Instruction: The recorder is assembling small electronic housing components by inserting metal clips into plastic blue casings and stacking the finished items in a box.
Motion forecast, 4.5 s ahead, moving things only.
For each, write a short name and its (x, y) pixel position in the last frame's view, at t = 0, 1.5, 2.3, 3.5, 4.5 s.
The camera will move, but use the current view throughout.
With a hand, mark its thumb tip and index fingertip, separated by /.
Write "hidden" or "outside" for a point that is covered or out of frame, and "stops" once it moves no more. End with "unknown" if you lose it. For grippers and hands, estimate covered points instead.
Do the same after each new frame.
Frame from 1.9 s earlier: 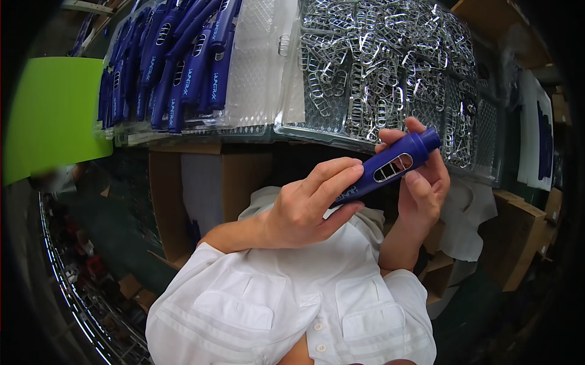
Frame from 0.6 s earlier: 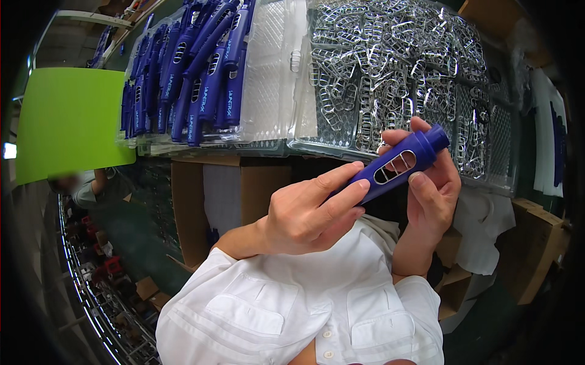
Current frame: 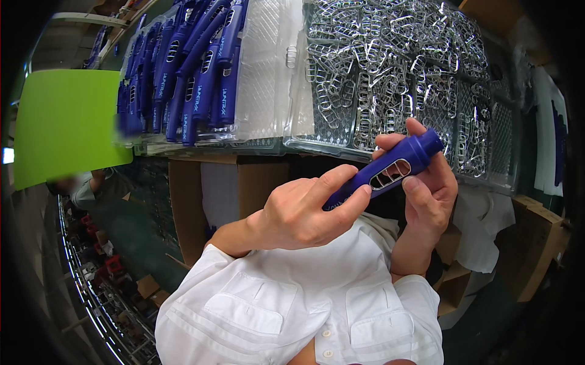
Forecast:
blue plastic casing: (382, 172) (225, 122) (147, 93) hidden hidden
blue plastic casing: hidden hidden hidden (328, 192) (402, 201)
left hand: (347, 203)/(363, 187) (244, 161)/(202, 143) (149, 85)/(142, 81) (318, 223)/(323, 185) (391, 212)/(401, 198)
right hand: (409, 179)/(412, 118) (253, 83)/(257, 40) (430, 132)/(434, 107) (330, 187)/(338, 140) (400, 195)/(412, 168)

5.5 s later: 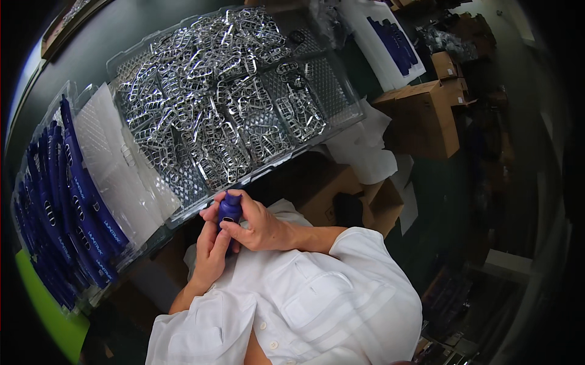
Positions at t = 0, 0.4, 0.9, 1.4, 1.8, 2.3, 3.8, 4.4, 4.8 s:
blue plastic casing: (229, 222) (242, 210) (257, 199) (299, 199) (292, 208) (257, 204) (231, 208) (234, 214) (234, 215)
chrome metal clip: (228, 221) (241, 213) (255, 194) (337, 158) (388, 136) hidden hidden hidden hidden
left hand: (229, 229)/(227, 207) (239, 222)/(236, 199) (255, 197)/(257, 193) (303, 205)/(292, 187) (300, 225)/(289, 198) (267, 216)/(262, 184) (213, 209)/(230, 184) (224, 219)/(233, 191) (223, 220)/(232, 191)
right hand: (225, 224)/(218, 196) (239, 216)/(234, 188) (270, 198)/(256, 180) (308, 186)/(295, 174) (393, 139)/(397, 123) (409, 46)/(413, 32) (252, 191)/(240, 193) (238, 183)/(235, 183) (238, 187)/(235, 185)

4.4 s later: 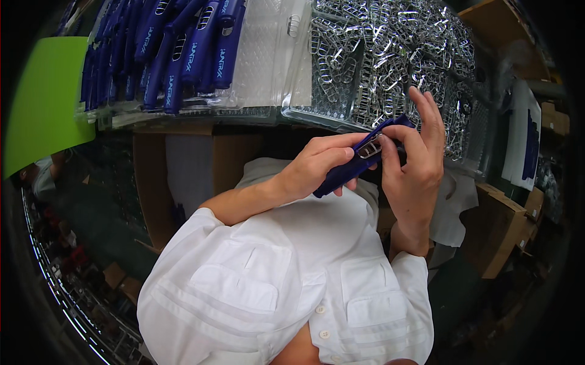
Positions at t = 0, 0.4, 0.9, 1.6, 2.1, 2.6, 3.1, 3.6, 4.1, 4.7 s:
blue plastic casing: (362, 155) (359, 157) (371, 149) (380, 151) (384, 162) (384, 156) (383, 130) (381, 118) outside outside
blue plastic casing: (197, 1) (197, 1) (197, 1) (197, 1) (197, 1) (197, 1) (197, 1) (197, 1) (197, 1) outside
chrome metal clip: (369, 150) (366, 149) (373, 149) (383, 150) (392, 164) (395, 158) (402, 125) (398, 117) hidden hidden
left hand: (350, 151)/(373, 137) (347, 151)/(370, 136) (364, 162)/(373, 138) (367, 160)/(382, 147) (359, 180)/(375, 147) (360, 180)/(374, 141) (360, 183)/(367, 135) (353, 168)/(358, 125) outside (203, 5)/(190, 2)
right hand: (394, 134)/(395, 130) (389, 136)/(391, 132) (390, 139)/(411, 114) (395, 141)/(412, 125) (422, 170)/(424, 118) (424, 162)/(426, 113) (437, 114)/(421, 68) (436, 108)/(422, 56) (438, 141)/(440, 105) (428, 158)/(427, 135)

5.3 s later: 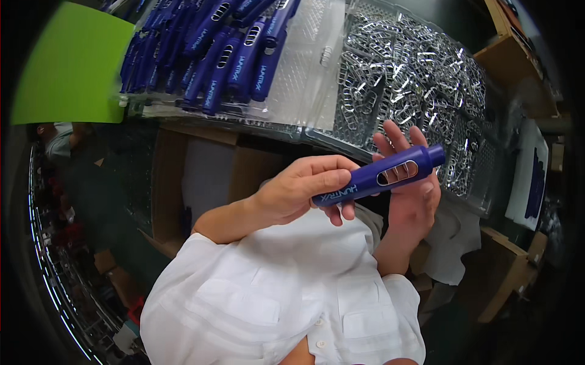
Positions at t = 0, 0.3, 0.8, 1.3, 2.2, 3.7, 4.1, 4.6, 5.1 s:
blue plastic casing: (378, 176) (385, 195) (388, 194) (388, 187) (387, 179) (378, 194) (393, 193) (388, 193) (367, 185)
chrome metal clip: (398, 173) (400, 187) (399, 192) (393, 189) (389, 184) (376, 200) (406, 203) (435, 206) hidden
left hand: (346, 168)/(363, 176) (364, 191)/(383, 195) (378, 198)/(390, 191) (374, 206)/(386, 184) (380, 191)/(384, 185) (362, 200)/(373, 193) (383, 202)/(387, 177) (392, 180)/(394, 184) (364, 171)/(381, 165)
right hand: (430, 175)/(418, 125) (424, 169)/(410, 139) (422, 175)/(408, 137) (413, 175)/(401, 132) (398, 176)/(395, 134) (373, 200)/(396, 171) (391, 200)/(404, 171) (439, 213)/(447, 205) (559, 202)/(565, 198)

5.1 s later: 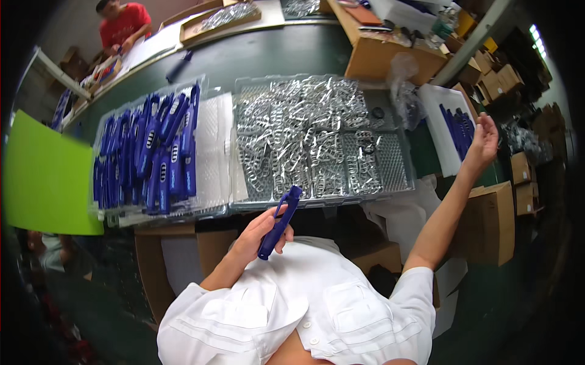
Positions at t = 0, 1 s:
blue plastic casing: (280, 223) (261, 214)
left hand: (269, 215)/(288, 205) (250, 203)/(273, 203)
right hand: (480, 123)/(485, 114) (316, 140)/(318, 130)

